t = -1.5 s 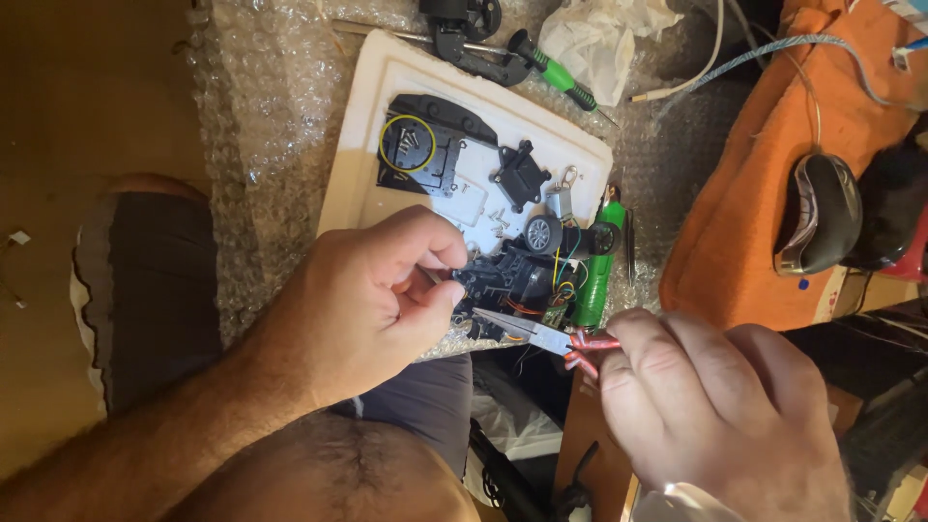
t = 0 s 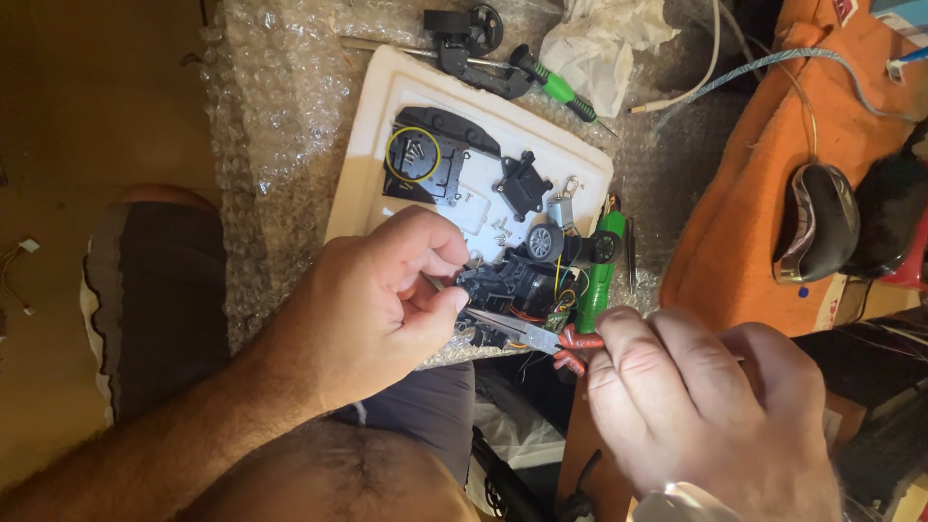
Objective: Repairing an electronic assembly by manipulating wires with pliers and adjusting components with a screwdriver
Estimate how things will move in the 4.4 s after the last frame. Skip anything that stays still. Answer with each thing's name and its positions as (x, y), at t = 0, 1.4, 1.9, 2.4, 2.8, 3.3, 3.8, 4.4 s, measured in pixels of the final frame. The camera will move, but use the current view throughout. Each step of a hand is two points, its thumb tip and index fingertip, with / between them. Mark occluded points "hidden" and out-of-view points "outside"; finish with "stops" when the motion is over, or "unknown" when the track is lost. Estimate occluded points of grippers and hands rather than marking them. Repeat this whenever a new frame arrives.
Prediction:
red-handled needle-nose pliers: (551, 342) (560, 303) (559, 323) (595, 332) (504, 290) (490, 274) (502, 268) (497, 281)
left hand: (450, 303)/(449, 280) (457, 296)/(450, 307) (457, 286)/(473, 277) (466, 293)/(465, 305) (461, 300)/(463, 305) (453, 297)/(454, 310) (456, 295)/(440, 316) (451, 320)/(459, 307)
right hand: (609, 352)/(608, 348) (586, 336)/(586, 312) (589, 336)/(610, 329) (577, 361)/(602, 344) (480, 315)/(514, 304) (490, 317)/(494, 304) (487, 332)/(505, 289) (481, 324)/(498, 302)

